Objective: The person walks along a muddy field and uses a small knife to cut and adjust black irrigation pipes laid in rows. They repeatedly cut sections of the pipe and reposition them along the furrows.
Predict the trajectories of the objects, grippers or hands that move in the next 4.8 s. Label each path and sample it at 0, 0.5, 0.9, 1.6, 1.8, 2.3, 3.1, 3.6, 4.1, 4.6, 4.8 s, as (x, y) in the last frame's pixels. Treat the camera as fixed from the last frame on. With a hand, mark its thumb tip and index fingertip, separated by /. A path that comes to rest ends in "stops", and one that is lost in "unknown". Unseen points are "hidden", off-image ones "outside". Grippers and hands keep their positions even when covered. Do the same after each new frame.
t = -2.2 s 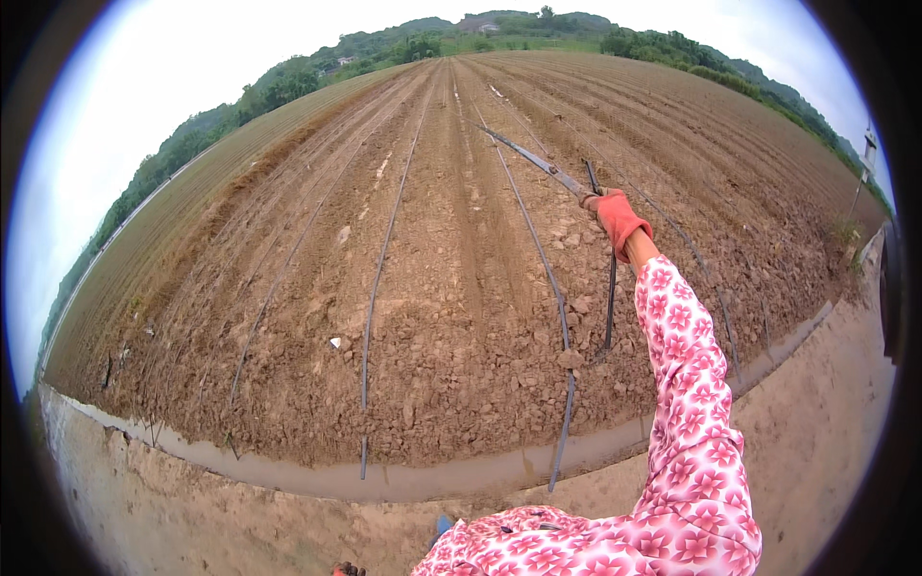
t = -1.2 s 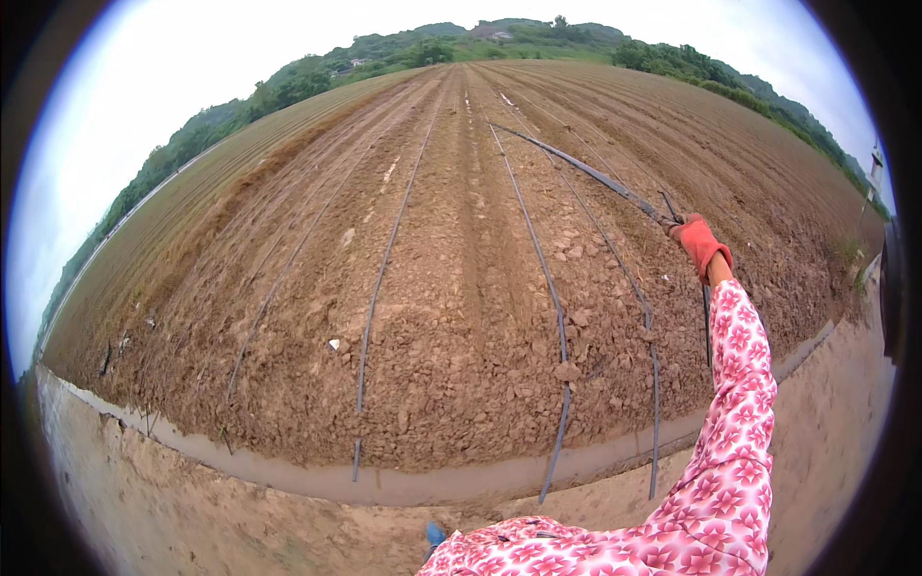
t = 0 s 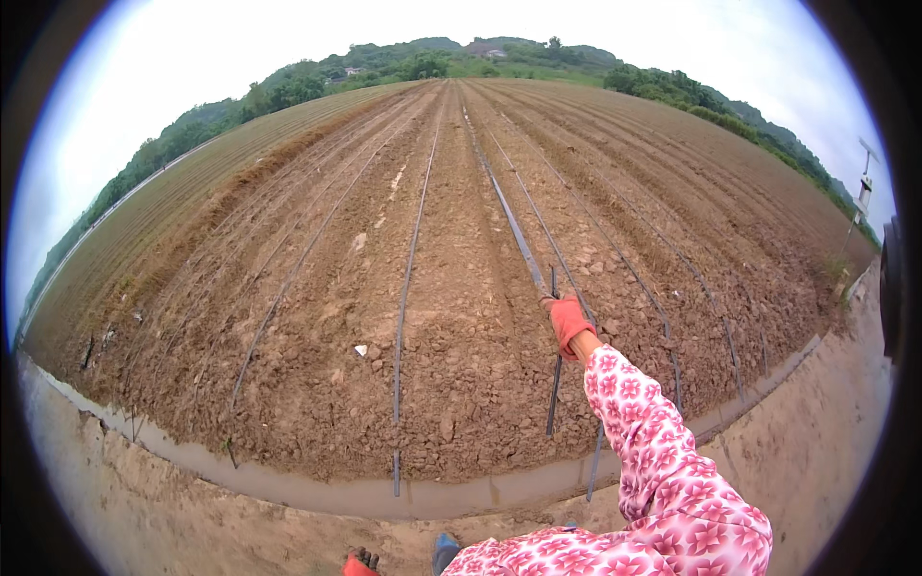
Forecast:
black drip irrigation tape: (519, 238) (443, 255) (458, 256) (477, 261) (469, 268) (484, 271) (472, 282) (455, 272) (438, 289) (445, 280) (453, 276)
short black pipe piece: (553, 281) (476, 319) (485, 334) (499, 345) (487, 351) (500, 364) hidden hidden hidden hidden hidden
left hand: (353, 556)/(360, 550) (327, 513)/(334, 512) (313, 526)/(323, 523) (333, 517)/(340, 514) (329, 529)/(336, 523) (348, 508)/(359, 508) (350, 529)/(351, 528) (324, 505)/(325, 504) (304, 512)/(307, 511) (305, 505)/(308, 504) (309, 503)/(312, 503)
right hand: (541, 299)/(552, 307) (464, 336)/(470, 344) (477, 347)/(479, 355) (483, 367)/(492, 369) (475, 369)/(483, 374) (484, 385)/(496, 384) (488, 371)/(494, 377) (476, 372)/(487, 374) (465, 379)/(471, 383) (471, 379)/(483, 383) (473, 377)/(486, 382)

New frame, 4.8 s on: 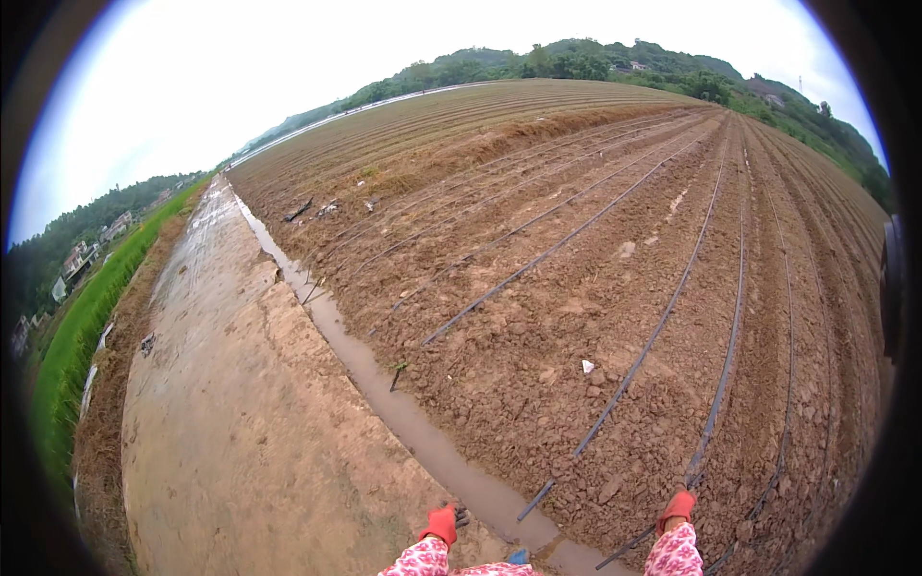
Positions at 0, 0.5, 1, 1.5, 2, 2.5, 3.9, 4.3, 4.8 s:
black drip irrigation tape: (728, 372) (721, 381) (719, 381) (734, 376) (737, 389) (714, 411) (659, 468) (649, 482) (659, 471)
short black pipe piece: hidden hidden hidden (694, 473) (695, 483) (666, 506) (627, 521) (625, 520) (643, 488)
left hand: (455, 504)/(458, 503) (451, 503)/(453, 501) (458, 500)/(462, 501) (606, 461)/(608, 459) (666, 462)/(661, 463) (651, 489)/(646, 492) (627, 513)/(626, 515) stops
right hand: (678, 481)/(682, 490) (675, 480)/(679, 487) (669, 481)/(672, 488) (675, 480)/(676, 491) (679, 489)/(676, 498) (652, 509)/(650, 513) (617, 523)/(617, 521) (622, 526)/(625, 530) (636, 493)/(641, 493)

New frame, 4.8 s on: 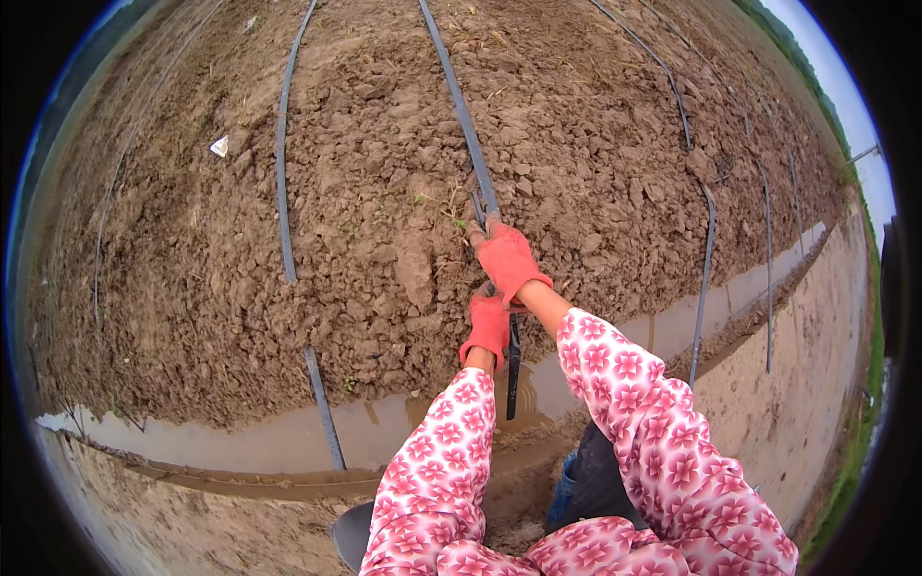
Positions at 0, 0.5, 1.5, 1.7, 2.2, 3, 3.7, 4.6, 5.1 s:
black drip irrigation tape: (478, 158) (490, 150) (472, 148) (473, 125) (449, 164) (462, 184) (459, 193) (463, 203) (458, 203)
short black pipe piece: (478, 210) (483, 199) (383, 265) (479, 183) (476, 231) (512, 230) (498, 257) (496, 294) (505, 302)
left hand: (502, 288)/(502, 280) (527, 288)/(527, 282) (507, 300)/(498, 289) (498, 285)/(486, 282) (474, 287)/(473, 283) (472, 287)/(468, 288) (470, 287)/(464, 291) (484, 310)/(481, 302) (474, 310)/(475, 313)
right hand: (476, 233)/(487, 223) (484, 223)/(494, 204) (406, 268)/(400, 255) (473, 212)/(478, 194) (501, 242)/(488, 222) (520, 253)/(520, 239) (525, 263)/(523, 251) (505, 293)/(503, 286) (522, 292)/(513, 282)

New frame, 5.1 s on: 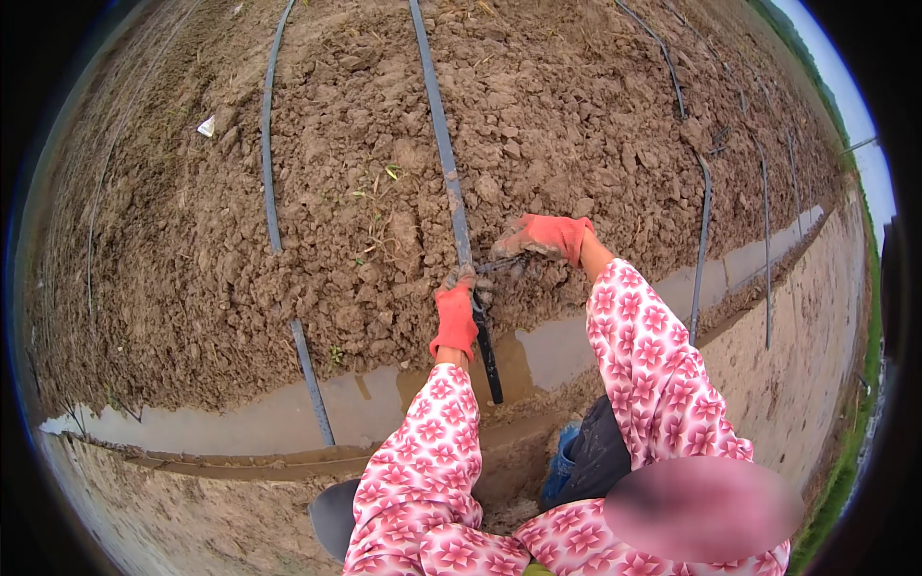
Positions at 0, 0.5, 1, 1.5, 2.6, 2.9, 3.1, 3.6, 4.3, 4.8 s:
black drip irrigation tape: (448, 166) (456, 172) (460, 178) (454, 175) (457, 170) (457, 167) (464, 169) (454, 132) (443, 149) (454, 162)
left hand: (466, 275)/(467, 278) (472, 282)/(470, 282) (484, 288)/(475, 271) (483, 285)/(478, 275) (482, 286)/(471, 272) (469, 288)/(455, 277) (458, 288)/(451, 282) (457, 278)/(447, 278) (447, 276)/(452, 270) (462, 261)/(450, 252)
right hand: (514, 252)/(505, 244) (502, 269)/(490, 255) (494, 274)/(495, 257) (488, 269)/(490, 258) (485, 271)/(490, 258) (478, 271)/(484, 262) (479, 272)/(481, 262) (480, 273)/(485, 263) (467, 271)/(467, 270) (471, 268)/(471, 265)

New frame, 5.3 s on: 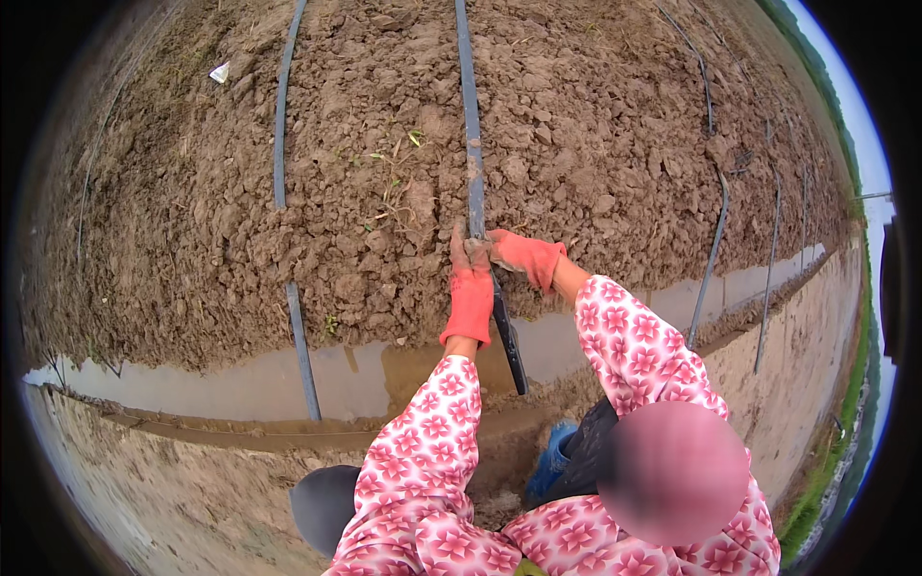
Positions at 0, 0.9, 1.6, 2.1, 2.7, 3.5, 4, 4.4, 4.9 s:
black drip irrigation tape: (473, 144) (462, 102) (469, 146) (459, 130) (472, 105) stops
large oblong soil clod: (419, 209) (419, 209) (430, 201) (485, 213) (479, 221) (485, 220) (473, 217) (482, 218) (482, 218)
small soil clod: hidden hidden hidden hidden hidden (548, 160) (496, 172) (484, 178) (481, 172)
left hand: (480, 245)/(458, 227) (438, 206)/(398, 183) (434, 224)/(432, 182) (477, 233)/(484, 188) (446, 247)/(484, 210) (485, 246)/(485, 197) (474, 236)/(449, 197) (486, 238)/(462, 210) (480, 242)/(463, 219)
right hand: (474, 248)/(470, 249) (470, 258)/(484, 261) (469, 258)/(483, 261) (465, 273)/(475, 267) (508, 245)/(519, 235) (531, 177)/(544, 155) (493, 210)/(493, 158) (495, 207)/(483, 171) (495, 211)/(481, 185)

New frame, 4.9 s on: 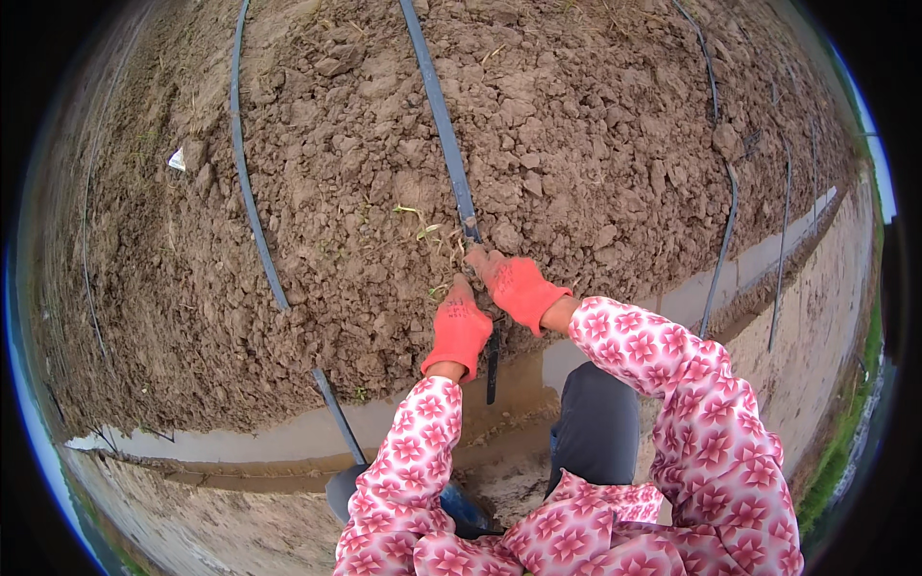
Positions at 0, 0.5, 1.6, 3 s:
left hand: (485, 313)/(465, 291) (480, 301)/(457, 279) (469, 364)/(437, 319) unknown
right hand: (495, 281)/(478, 253) (475, 274)/(467, 259) (574, 365)/(581, 341) unknown

